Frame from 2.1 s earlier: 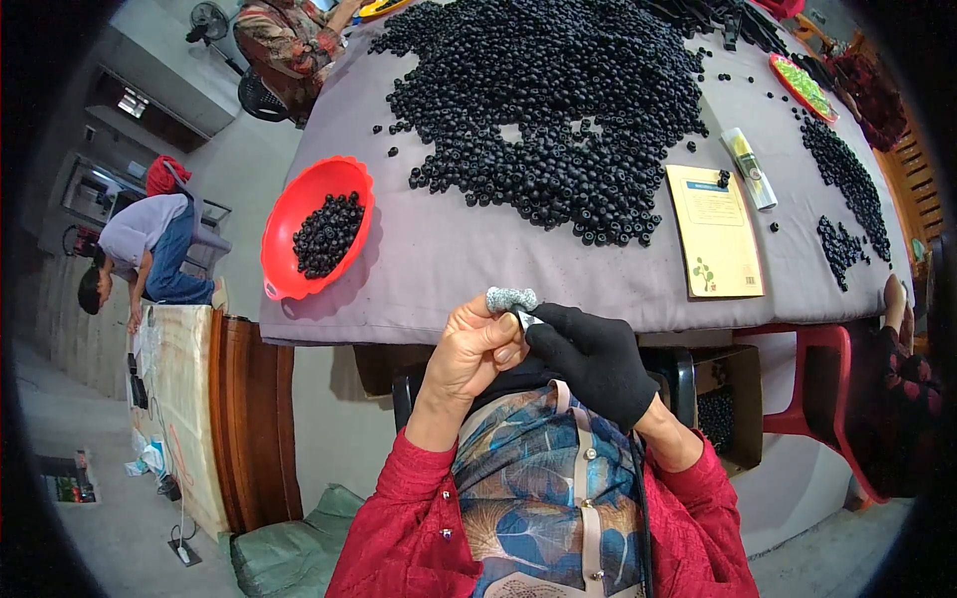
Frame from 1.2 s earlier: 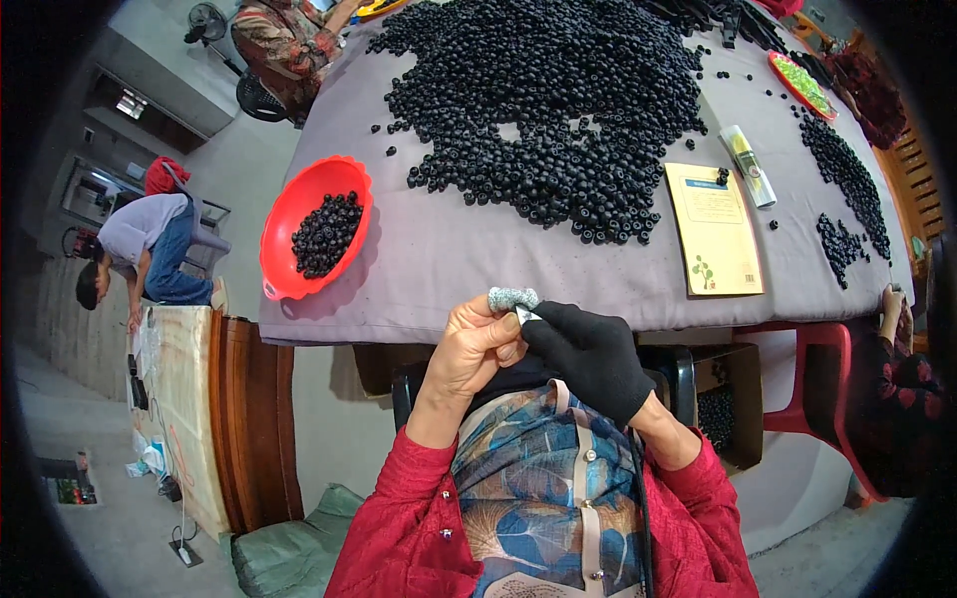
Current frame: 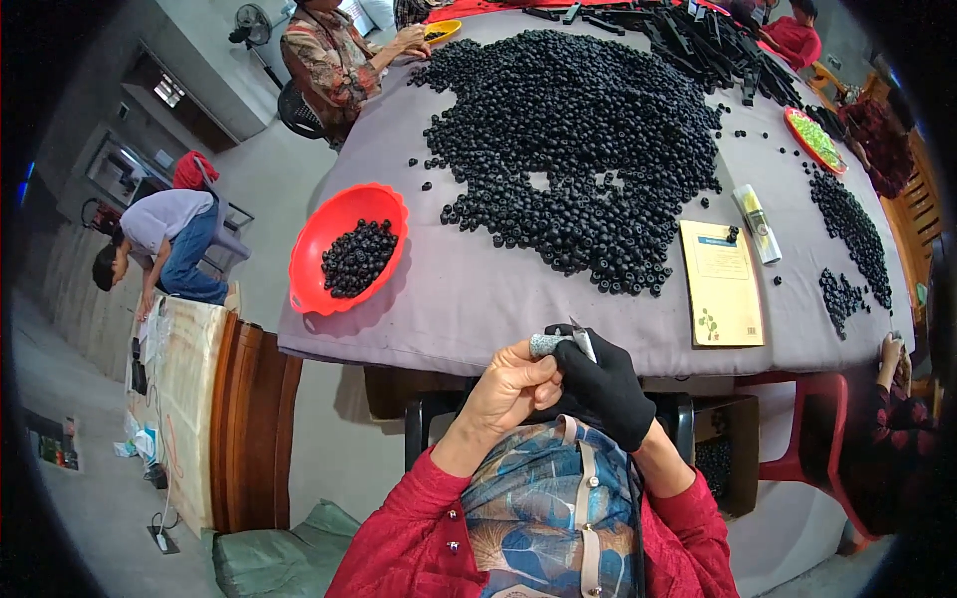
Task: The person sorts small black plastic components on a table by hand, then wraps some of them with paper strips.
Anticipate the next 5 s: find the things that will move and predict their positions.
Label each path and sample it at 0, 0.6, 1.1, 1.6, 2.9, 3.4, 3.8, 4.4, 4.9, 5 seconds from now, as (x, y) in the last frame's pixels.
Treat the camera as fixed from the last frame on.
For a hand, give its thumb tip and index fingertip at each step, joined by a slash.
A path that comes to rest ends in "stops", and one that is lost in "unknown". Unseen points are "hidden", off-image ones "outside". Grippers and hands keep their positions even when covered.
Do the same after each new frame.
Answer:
small knife with white-wrapped handle: (583, 342) (593, 330) (582, 338) (583, 336) (584, 338) (578, 333) (551, 360) stops
left hand: (548, 358)/(558, 352) (375, 267)/(372, 257) (477, 261)/(473, 251) (505, 243)/(495, 235) (545, 343)/(556, 339) (535, 345)/(544, 332) stops
right hand: (559, 356)/(549, 343) (575, 341)/(568, 330) (563, 350)/(559, 336) (566, 348)/(562, 335) (556, 352)/(556, 357) (571, 358)/(567, 327) (553, 381)/(552, 350) stops

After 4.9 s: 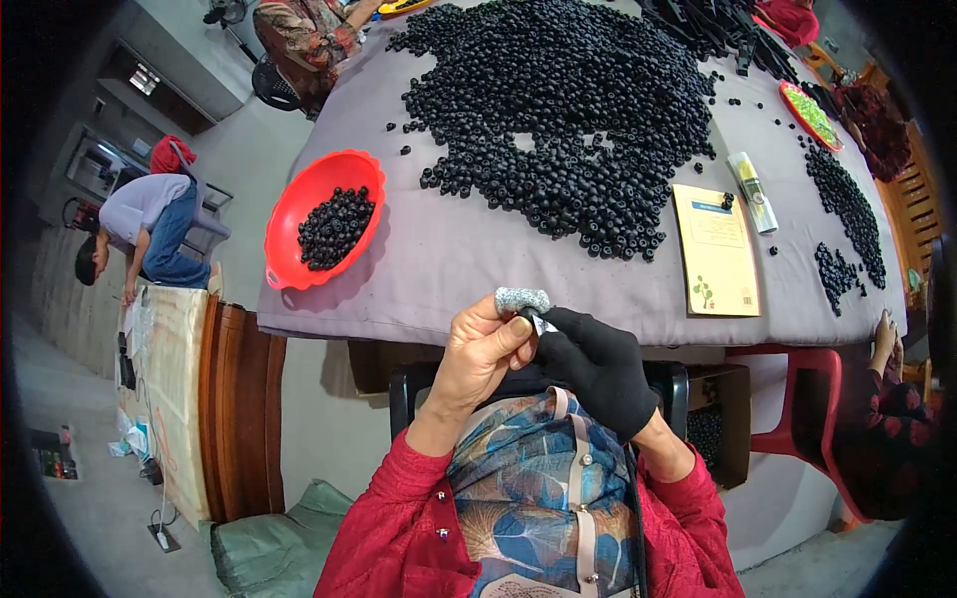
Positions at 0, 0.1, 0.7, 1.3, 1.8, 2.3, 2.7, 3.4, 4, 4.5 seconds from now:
left hand: (525, 318)/(539, 302) (524, 319)/(538, 303) (527, 329)/(539, 310) (530, 328)/(543, 310) (531, 327)/(542, 308) (532, 326)/(543, 307) (533, 323)/(545, 304) (522, 320)/(535, 302) (526, 319)/(539, 302) (426, 263)/(431, 252)
right hand: (546, 346)/(542, 318) (546, 346)/(542, 319) (546, 353)/(543, 320) (545, 352)/(543, 318) (544, 348)/(540, 316) (544, 344)/(540, 316) (547, 342)/(542, 316) (541, 349)/(541, 320) (545, 342)/(542, 315) (558, 330)/(556, 309)

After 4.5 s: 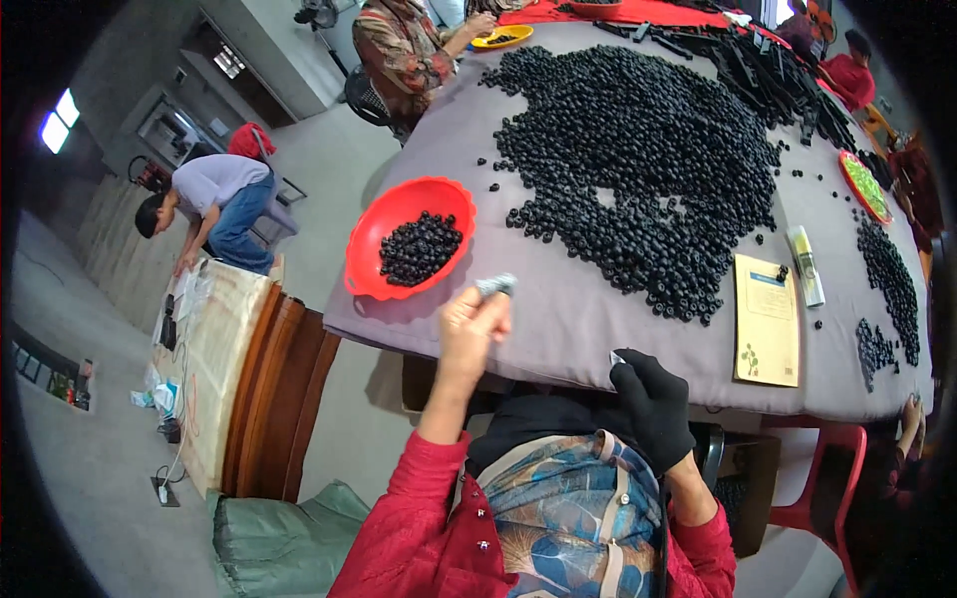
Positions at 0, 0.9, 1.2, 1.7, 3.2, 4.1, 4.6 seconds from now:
small knife with white-wrapped handle: (616, 359) (610, 354) (611, 351) (633, 343) (607, 368) stops
small black plastic bead: hidden hidden (558, 265) (616, 348) (594, 349) stops
left hand: (503, 296)/(509, 286) (574, 258)/(563, 246) (563, 268)/(558, 261) (616, 358)/(623, 336) (589, 350)/(602, 337) (588, 352)/(604, 342) (589, 356)/(605, 345)
right hand: (616, 374)/(616, 355) (612, 382)/(610, 357) (610, 378)/(609, 353) (622, 353)/(618, 346) (602, 386)/(607, 353) stops

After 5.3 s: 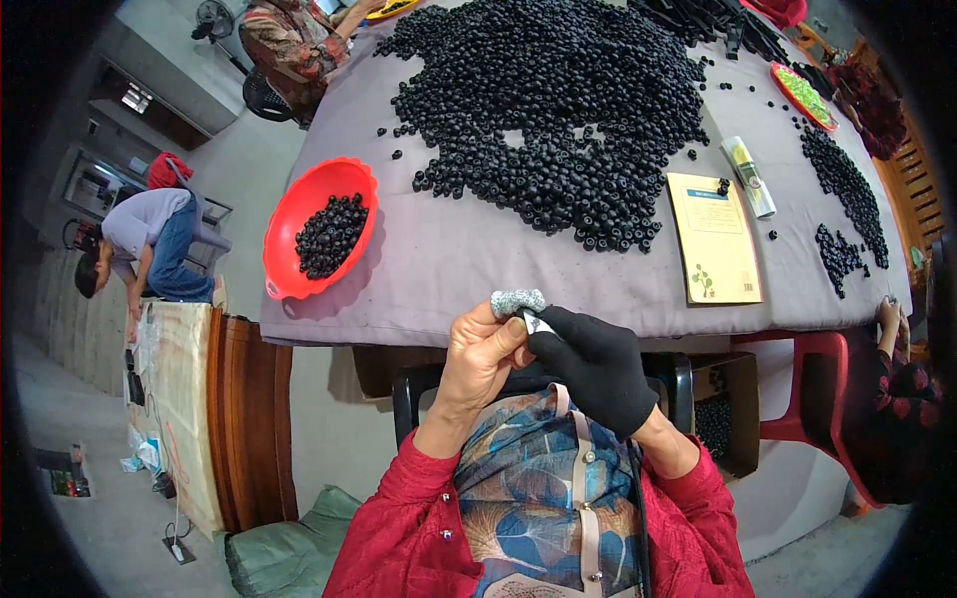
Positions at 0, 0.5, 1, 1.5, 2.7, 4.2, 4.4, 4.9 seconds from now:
small knife with white-wrapped handle: (537, 324) (537, 321) (538, 326) (538, 328) (539, 316) (558, 293) (551, 297) (573, 274)
left hand: (520, 315)/(536, 300) (522, 316)/(534, 296) (514, 313)/(530, 295) (514, 314)/(530, 296) (520, 310)/(533, 298) (545, 232)/(534, 216) (542, 231)/(532, 216) (550, 284)/(548, 258)
right hand: (541, 345)/(536, 312) (539, 342)/(538, 310) (539, 349)/(539, 310) (538, 349)/(538, 314) (543, 334)/(539, 311) (562, 333)/(553, 303) (560, 335)/(548, 307) (567, 306)/(563, 283)

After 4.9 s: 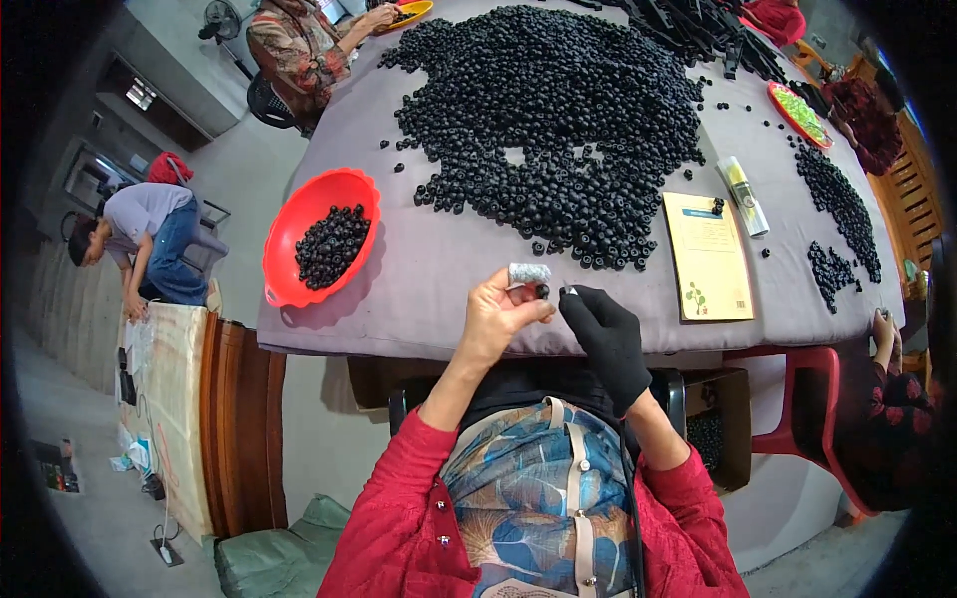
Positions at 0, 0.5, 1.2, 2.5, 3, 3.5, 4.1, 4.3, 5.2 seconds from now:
small knife with white-wrapped handle: (570, 292) (575, 313) (548, 328) (538, 337) stops
small black plastic bead: (541, 290) (545, 310) (526, 321) (523, 323) (524, 325) (524, 325) (527, 327) (527, 327) (520, 322)
left hand: (547, 300)/(545, 275) (542, 317)/(546, 297) (524, 329)/(533, 311) (520, 328)/(530, 312) (521, 331)/(530, 316) (522, 331)/(533, 314) (524, 333)/(536, 318) (525, 332)/(537, 318) (512, 328)/(527, 311)
right hand: (563, 322)/(559, 299) (557, 324)/(554, 310) (554, 350)/(551, 321) (541, 361)/(540, 326) stops

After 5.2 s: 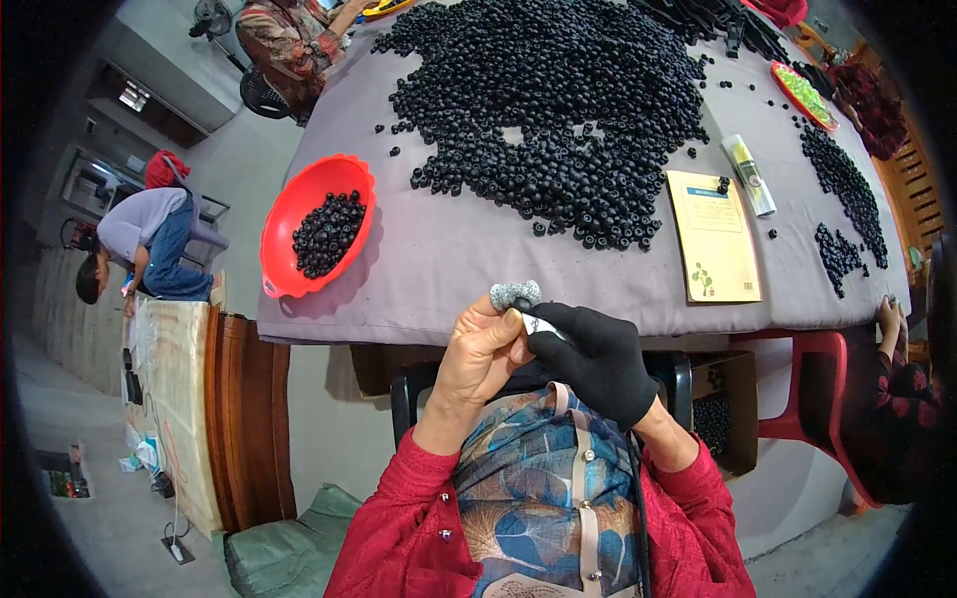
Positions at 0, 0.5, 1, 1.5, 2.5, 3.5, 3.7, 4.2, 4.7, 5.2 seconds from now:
small knife with white-wrapped handle: (538, 324) (539, 316) (550, 308) (541, 308) (565, 282) (563, 301) (542, 319) stops
small black plastic bead: (540, 229) (540, 229) (540, 229) (540, 229) (535, 280) (522, 300) stops
left hand: (513, 311)/(529, 293) (519, 310)/(530, 292) (440, 269)/(445, 253) (431, 229)/(428, 219) (529, 280)/(542, 275) (518, 305)/(531, 291) stops
right hand: (539, 344)/(540, 314) (540, 338)/(540, 308) (552, 327)/(551, 307) (543, 330)/(543, 305) (563, 331)/(562, 287) (559, 323)/(557, 295) (542, 341)/(541, 310) stops

